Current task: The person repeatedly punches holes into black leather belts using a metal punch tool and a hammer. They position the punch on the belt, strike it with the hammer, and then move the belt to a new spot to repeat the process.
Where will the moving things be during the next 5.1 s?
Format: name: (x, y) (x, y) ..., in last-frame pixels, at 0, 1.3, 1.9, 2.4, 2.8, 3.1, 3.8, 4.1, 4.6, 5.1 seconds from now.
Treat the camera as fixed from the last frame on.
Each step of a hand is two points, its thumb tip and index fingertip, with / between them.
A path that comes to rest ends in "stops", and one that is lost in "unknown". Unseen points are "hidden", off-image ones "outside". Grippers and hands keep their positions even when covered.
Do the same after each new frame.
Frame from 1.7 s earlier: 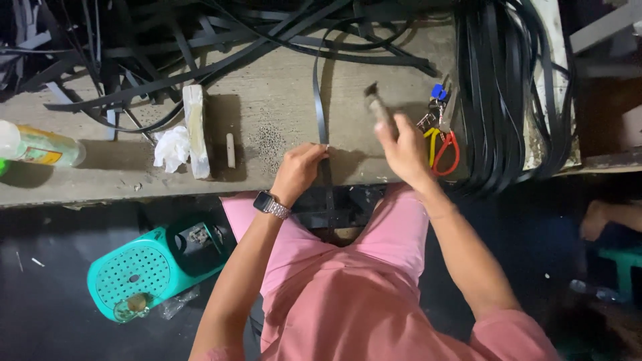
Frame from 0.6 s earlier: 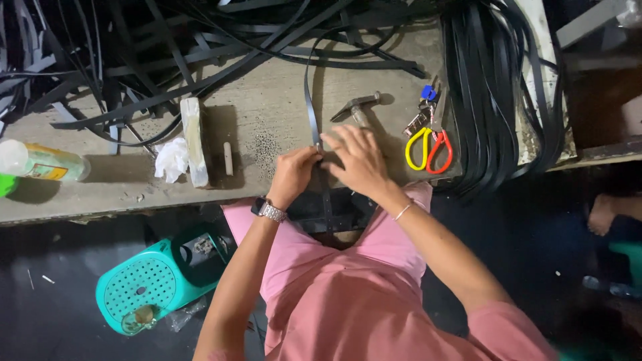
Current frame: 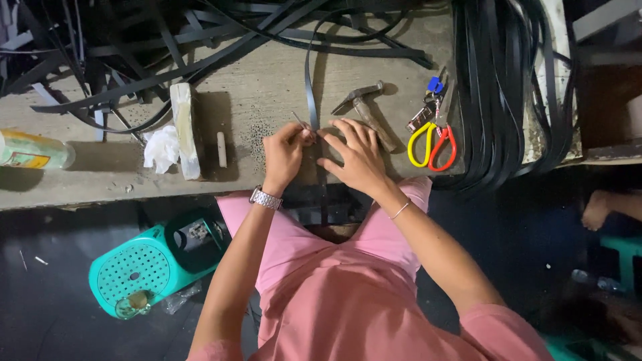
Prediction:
wooden-handled hammer: (367, 114) (355, 121) (370, 116) stops
thin metal hole punch: (302, 124) (317, 131) (318, 131) (269, 110) (261, 126) stops
black leather belt strip: (309, 85) (309, 85) (309, 85) (309, 85) (306, 83) (301, 89) (342, 94) (369, 110) outside outside
left hand: (307, 128)/(313, 128) (309, 139)/(317, 140) (313, 137)/(317, 137) (276, 119)/(277, 122) (260, 134)/(253, 119) (299, 158)/(302, 147) (357, 163)/(353, 156) (322, 91)/(305, 84) outside outside
right hand: (319, 160)/(319, 133) (361, 151)/(362, 147) (356, 132)/(354, 117) (327, 151)/(333, 139) (322, 171)/(326, 163) (328, 173)/(334, 164) (375, 190)/(366, 178) (448, 142)/(455, 132) (582, 22)/(559, 17) outside

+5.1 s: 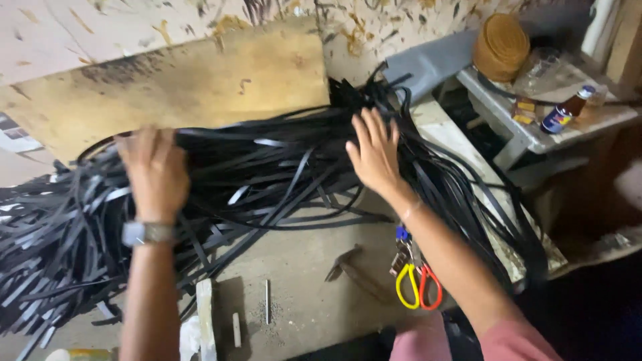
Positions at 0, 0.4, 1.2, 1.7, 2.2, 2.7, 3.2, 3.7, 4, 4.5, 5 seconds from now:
black leather belt strip: hidden hidden (457, 258) (405, 243) (327, 229) (387, 226) (374, 230) (306, 252) (308, 252) (300, 259) (303, 255)
left hand: (179, 153)/(178, 141) (394, 294)/(396, 293) (437, 311)/(444, 309) (391, 317)/(392, 315) (321, 343)/(321, 339) outside outside outside/(326, 358) outside/(338, 360) outside (269, 304)/(264, 302)
right hand: (348, 143)/(354, 118) (452, 280)/(452, 277) (469, 295)/(467, 293) (393, 264)/(386, 260) (333, 223)/(326, 220) (388, 195)/(389, 196) (384, 185)/(375, 182) (310, 255)/(308, 235) (321, 318)/(318, 297) (323, 320)/(317, 296) (327, 330)/(316, 289)

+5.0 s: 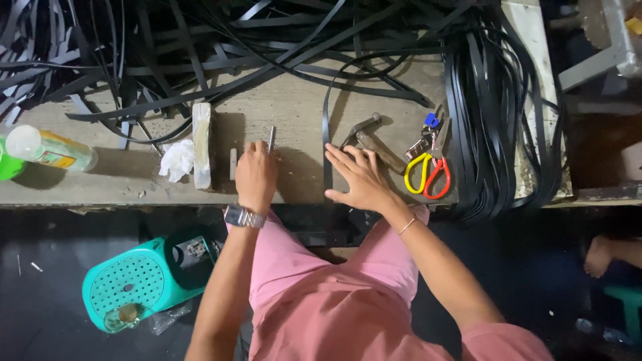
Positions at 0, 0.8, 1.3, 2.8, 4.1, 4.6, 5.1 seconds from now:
wooden-handled hammer: (373, 145) (373, 145) (373, 145) (373, 145) (355, 173) (375, 142) (375, 142)
thin metal hole punch: (271, 144) (301, 151) (308, 158) (323, 168) (328, 173) (328, 168) (316, 154)
left hand: (269, 155)/(264, 152) (307, 159)/(309, 157) (311, 156)/(315, 158) (321, 172)/(326, 177) (322, 175)/(328, 181) (325, 174)/(332, 174) (320, 156)/(325, 159)
right hand: (326, 194)/(325, 153) (329, 185)/(323, 155) (325, 192)/(324, 154) (327, 196)/(320, 153) (358, 190)/(367, 177) (353, 165)/(352, 150) (327, 188)/(333, 166)

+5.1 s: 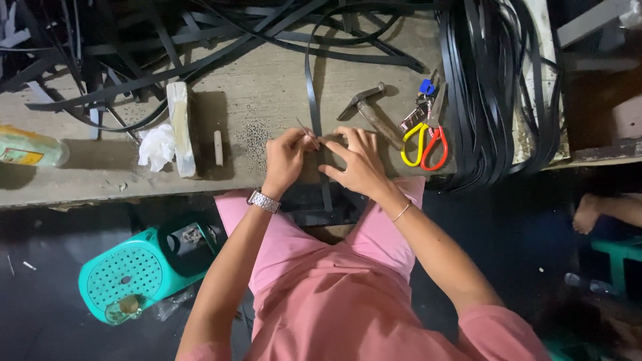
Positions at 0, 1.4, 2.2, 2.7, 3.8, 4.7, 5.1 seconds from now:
wooden-handled hammer: (372, 117) (359, 128) (373, 111) (373, 111) (343, 124) (365, 104) (365, 104)
thin metal hole punch: (306, 132) (320, 140) (316, 137) (308, 124) (319, 130) (305, 125) (308, 122)
left hand: (310, 134)/(315, 137) (313, 144)/(321, 145) (314, 136)/(319, 137) (311, 126)/(317, 129) (310, 136)/(318, 138) (303, 121)/(308, 126) (307, 125)/(311, 129)
right hand: (320, 168)/(325, 144) (368, 153)/(364, 138) (320, 158)/(324, 134) (320, 157)/(325, 136) (348, 139)/(355, 134) (317, 149)/(320, 126) (318, 155)/(325, 136)

